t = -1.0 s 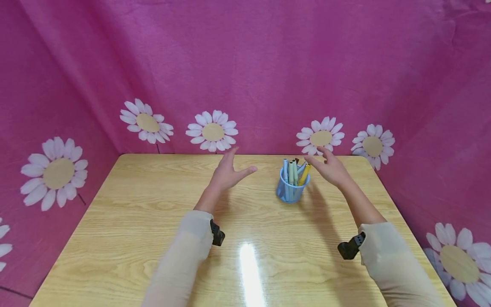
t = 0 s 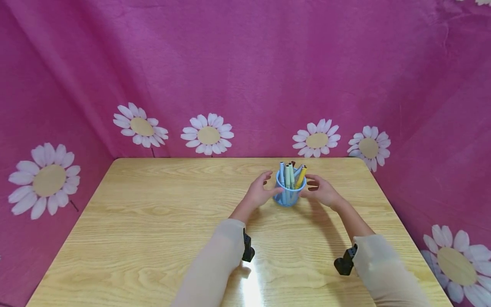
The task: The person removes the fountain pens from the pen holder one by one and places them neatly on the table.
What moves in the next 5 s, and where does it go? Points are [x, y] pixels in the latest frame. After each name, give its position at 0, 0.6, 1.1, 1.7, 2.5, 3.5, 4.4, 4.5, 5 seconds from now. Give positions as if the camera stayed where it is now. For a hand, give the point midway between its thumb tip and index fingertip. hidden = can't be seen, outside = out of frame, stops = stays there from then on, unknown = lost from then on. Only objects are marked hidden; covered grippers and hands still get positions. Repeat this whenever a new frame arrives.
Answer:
blue mesh pen holder: [288, 191] [288, 191] [278, 191] [263, 193] [253, 193] stops
yellow fountain pen: [299, 182] [299, 181] [288, 181] [273, 183] [262, 183] stops
pale green fountain pen: [288, 182] [287, 182] [276, 183] [262, 184] [251, 185] stops
left hand: [279, 177] [285, 179] [275, 180] [261, 181] [249, 181] [256, 176] stops
right hand: [303, 182] [296, 184] [286, 184] [273, 186] [265, 184] [270, 173] [266, 176] stops

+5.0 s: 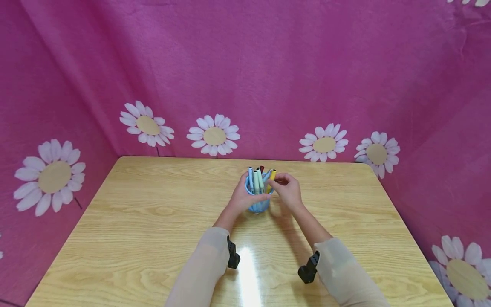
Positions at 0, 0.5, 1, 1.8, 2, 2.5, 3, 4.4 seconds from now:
yellow fountain pen: [269, 185] [272, 181] [276, 177] [284, 168] [286, 167] [292, 166] [295, 168] [297, 182]
right hand: [273, 178] [277, 170] [283, 164] [290, 154] [292, 153] [296, 152] [299, 153] [299, 166]

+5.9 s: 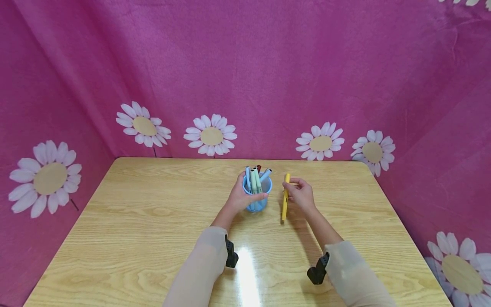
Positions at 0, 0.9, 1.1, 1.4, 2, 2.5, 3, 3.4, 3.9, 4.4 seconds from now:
yellow fountain pen: [285, 198] [280, 202] [279, 203] [278, 203] [277, 205] [276, 206] [276, 206] [272, 208] stops
right hand: [287, 181] [281, 186] [280, 187] [279, 187] [276, 191] [276, 191] [275, 191] [275, 191] [277, 189] [277, 176]

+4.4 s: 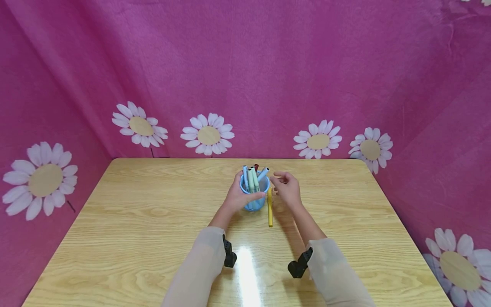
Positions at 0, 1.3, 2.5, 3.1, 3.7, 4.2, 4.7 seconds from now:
pale green fountain pen: [251, 185] [251, 185] [251, 185] [251, 183] [250, 182] [256, 180] [260, 176]
right hand: [274, 175] [252, 171] [254, 175] [250, 180] [250, 178] [258, 168] [264, 162]

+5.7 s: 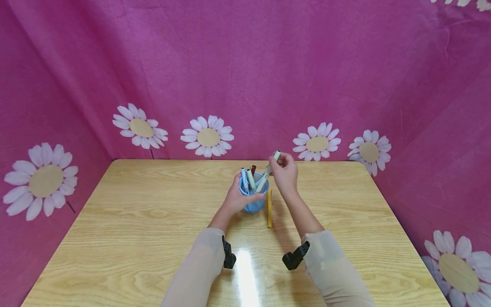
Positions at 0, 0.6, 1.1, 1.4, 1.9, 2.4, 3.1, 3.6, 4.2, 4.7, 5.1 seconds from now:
pale green fountain pen: [268, 172] [274, 171] [278, 173] [282, 174] [286, 176] [290, 181] [289, 190] [289, 193] [287, 198] [284, 201] [282, 205]
right hand: [274, 157] [281, 153] [284, 155] [287, 155] [291, 157] [293, 162] [291, 170] [291, 174] [289, 179] [285, 182] [283, 185]

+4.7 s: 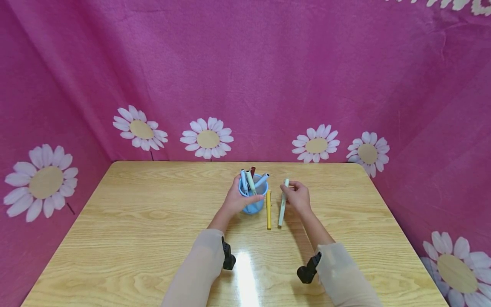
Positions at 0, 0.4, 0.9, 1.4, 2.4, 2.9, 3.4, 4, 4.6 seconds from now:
pale green fountain pen: [284, 202] [281, 206] [280, 206] [279, 208] stops
right hand: [285, 183] [282, 186] [282, 187] [280, 189] [277, 190] stops

